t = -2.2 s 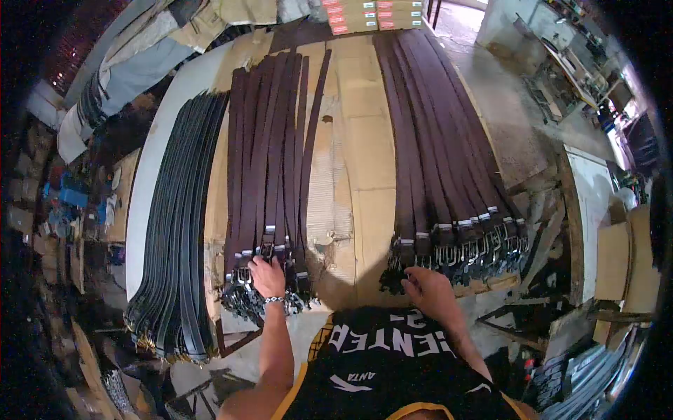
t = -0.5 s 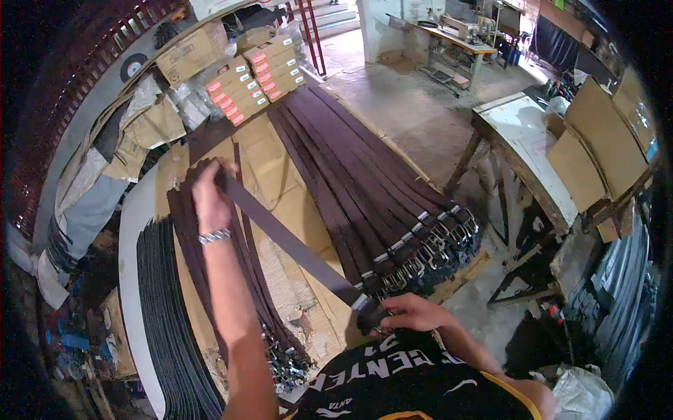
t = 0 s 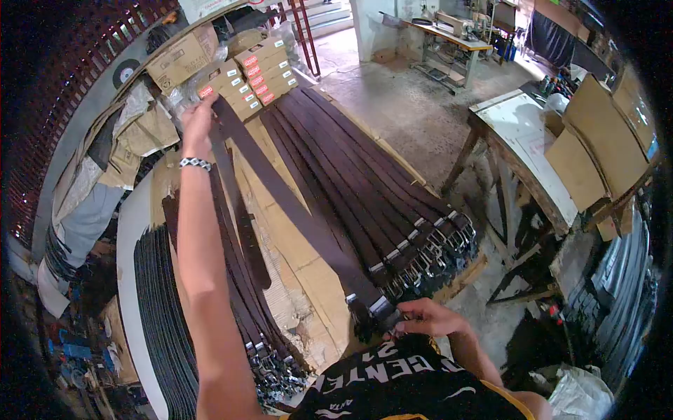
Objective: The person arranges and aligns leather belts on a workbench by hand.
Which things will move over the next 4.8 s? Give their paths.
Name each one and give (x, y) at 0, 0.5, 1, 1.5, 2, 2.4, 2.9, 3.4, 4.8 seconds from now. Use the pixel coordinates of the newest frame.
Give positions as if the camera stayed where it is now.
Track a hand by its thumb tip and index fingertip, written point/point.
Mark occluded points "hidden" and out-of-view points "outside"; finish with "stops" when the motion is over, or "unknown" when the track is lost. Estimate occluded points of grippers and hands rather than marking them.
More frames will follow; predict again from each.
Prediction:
brown leather belt with silver buckle: (238, 133) (326, 185) (336, 195) (332, 199) (351, 235) (347, 216) (344, 195) (342, 208) (337, 207)
left hand: (215, 95)/(215, 101) (291, 116)/(292, 122) (351, 212)/(350, 229) (342, 219)/(342, 228) (368, 250)/(368, 252) (352, 223)/(352, 224) (326, 168)/(330, 169) (335, 198)/(336, 201) (336, 237)/(331, 231)
right hand: (399, 328)/(391, 325) (404, 300)/(399, 300) (398, 299)/(394, 295) (384, 294)/(377, 290) (466, 341)/(465, 330) (425, 319)/(422, 321) (419, 302)/(418, 304) (434, 320)/(430, 322) (393, 290)/(398, 290)

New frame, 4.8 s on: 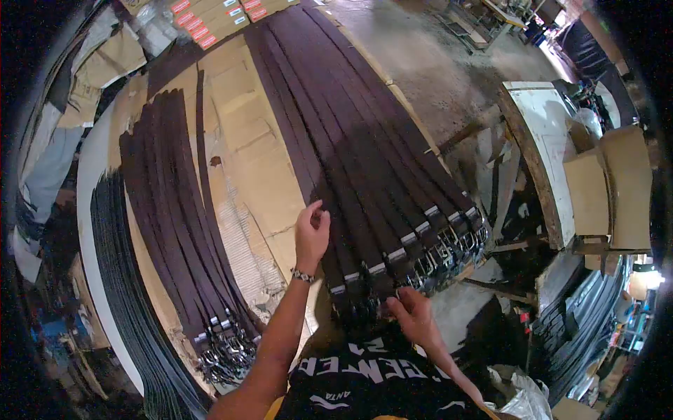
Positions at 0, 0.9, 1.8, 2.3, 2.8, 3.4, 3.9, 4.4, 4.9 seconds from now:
brown leather belt with silver buckle: (332, 173) (318, 174) (318, 174) (318, 174) (318, 174) (318, 174) (318, 174) hidden hidden
brown leather belt with silver buckle: hidden hidden hidden (187, 229) (187, 229) (185, 240) (226, 238) (152, 179) (239, 125)
left hand: (325, 212)/(319, 203) (306, 241)/(302, 232) (323, 158)/(316, 148) (259, 248)/(252, 240) (244, 332)/(217, 325) (226, 340)/(227, 337) (228, 289)/(253, 290) (63, 186)/(71, 173) (163, 47)/(167, 48)
right hand: (391, 300)/(394, 296) (407, 249)/(410, 243) (352, 148)/(359, 136) (380, 203)/(382, 193) (319, 338)/(316, 323) (282, 363)/(280, 350) (302, 379)/(298, 366) (363, 377)/(356, 355) (371, 352)/(369, 335)

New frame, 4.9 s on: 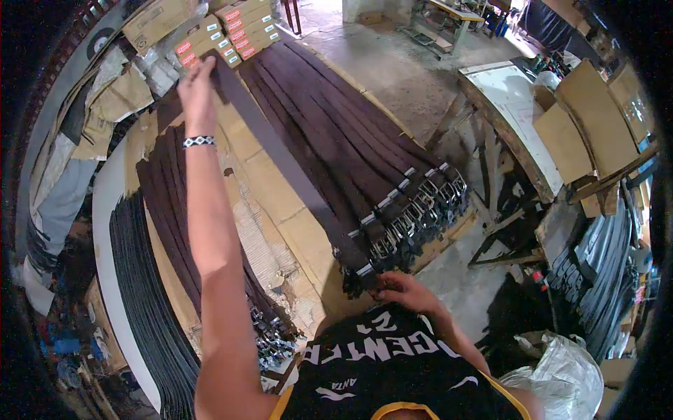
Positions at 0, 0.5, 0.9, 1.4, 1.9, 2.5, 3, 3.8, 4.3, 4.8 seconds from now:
brown leather belt with silver buckle: (252, 118) (316, 179) (310, 176) (311, 177) (313, 156) (312, 168) (291, 168) (291, 168) (291, 168) hidden
brown leather belt with silver buckle: hidden hidden hidden hidden hidden hidden (207, 227) (231, 213) (186, 183) (232, 105)
left hand: (210, 58)/(211, 60) (323, 198)/(319, 207) (356, 233)/(344, 249) (357, 229)/(359, 242) (336, 192)/(336, 205) (338, 197)/(334, 207) (266, 273)/(251, 276) (286, 270)/(290, 273) (131, 151)/(135, 142) (190, 47)/(191, 48)
right hand: (381, 296)/(376, 282) (390, 292)/(386, 284) (395, 287)/(390, 279) (395, 293)/(389, 285) (380, 280)/(375, 272) (386, 281)/(382, 277) (381, 303)/(393, 303) (299, 293)/(297, 281) (358, 309)/(357, 309) (363, 276)/(360, 277)

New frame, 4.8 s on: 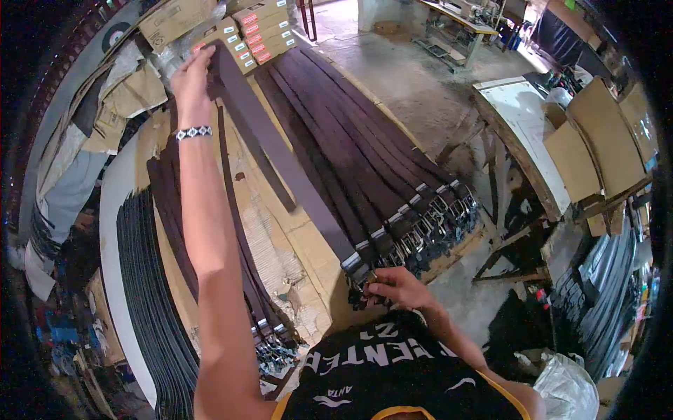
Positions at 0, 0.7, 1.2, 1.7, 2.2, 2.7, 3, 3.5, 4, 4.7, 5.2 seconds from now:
brown leather belt with silver buckle: (248, 111) (332, 191) (321, 180) (323, 181) (321, 179) (321, 177) (319, 175) (320, 178) (319, 177) (323, 178) (322, 171)
left hand: (210, 50)/(210, 52) (324, 171)/(329, 172) (316, 162)/(309, 162) (333, 226)/(330, 224) (354, 235)/(345, 244) (349, 235)/(348, 242) (360, 263)/(355, 267) (367, 270)/(359, 273) (369, 276)/(362, 277) (337, 232)/(332, 235) (331, 192)/(321, 192)
right hand: (371, 290)/(368, 291) (407, 319)/(405, 317) (385, 285)/(385, 290) (385, 281)/(391, 282) (383, 288)/(394, 274) (382, 278)/(390, 272) (380, 272)/(388, 269) (382, 273)/(388, 271) (382, 279)/(388, 278) (391, 286)/(398, 286) (392, 276)/(398, 277)

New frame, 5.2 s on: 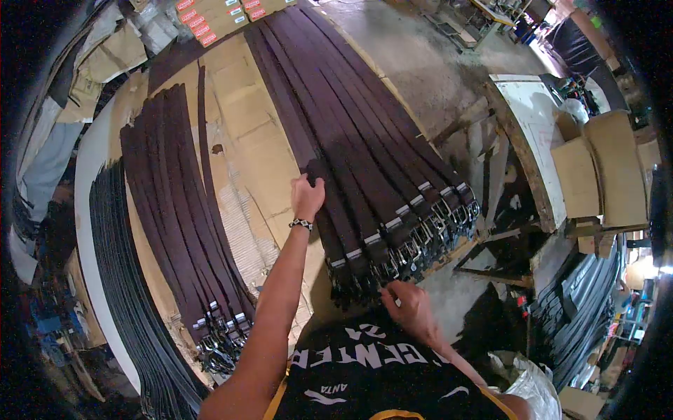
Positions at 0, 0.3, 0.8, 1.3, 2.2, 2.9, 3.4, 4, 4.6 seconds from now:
left hand: (320, 178)/(309, 175) (328, 167)/(316, 162) (296, 97)/(281, 96) (289, 57)/(273, 58) (350, 241)/(336, 221) (371, 234)/(355, 218) (378, 239)/(361, 222) (257, 321)/(239, 326) (241, 335)/(234, 334)
right hand: (385, 292)/(391, 293) (385, 282)/(391, 281) (426, 258)/(427, 260) (483, 211)/(480, 217) (374, 273)/(366, 244) (385, 275)/(380, 245) (389, 258)/(390, 227) (388, 270)/(382, 255) (244, 332)/(246, 333)

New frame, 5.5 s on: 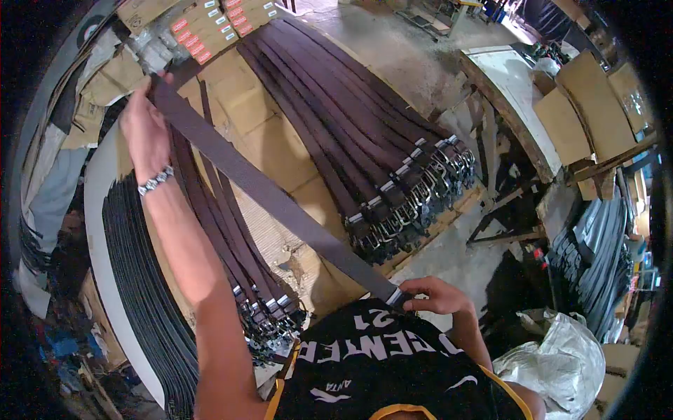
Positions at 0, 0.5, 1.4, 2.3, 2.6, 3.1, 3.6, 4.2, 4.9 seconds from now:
brown leather belt with silver buckle: (202, 133) (256, 60) (320, 127) (332, 132) (327, 123) (330, 126) (333, 122) (317, 119) (300, 125)
left hand: (150, 81)/(160, 74) outside (297, 98)/(297, 107) (335, 158)/(332, 162) (325, 138)/(320, 141) (313, 117)/(308, 119) (315, 118)/(309, 121) (322, 136)/(316, 132) (266, 290)/(251, 292)
right hand: (405, 306)/(396, 290) (409, 244)/(399, 230) (414, 229)/(409, 224) (427, 248)/(418, 240) (410, 237)/(402, 224) (400, 231)/(398, 230) (401, 228)/(406, 230) (405, 240)/(413, 239) (368, 258)/(372, 252)

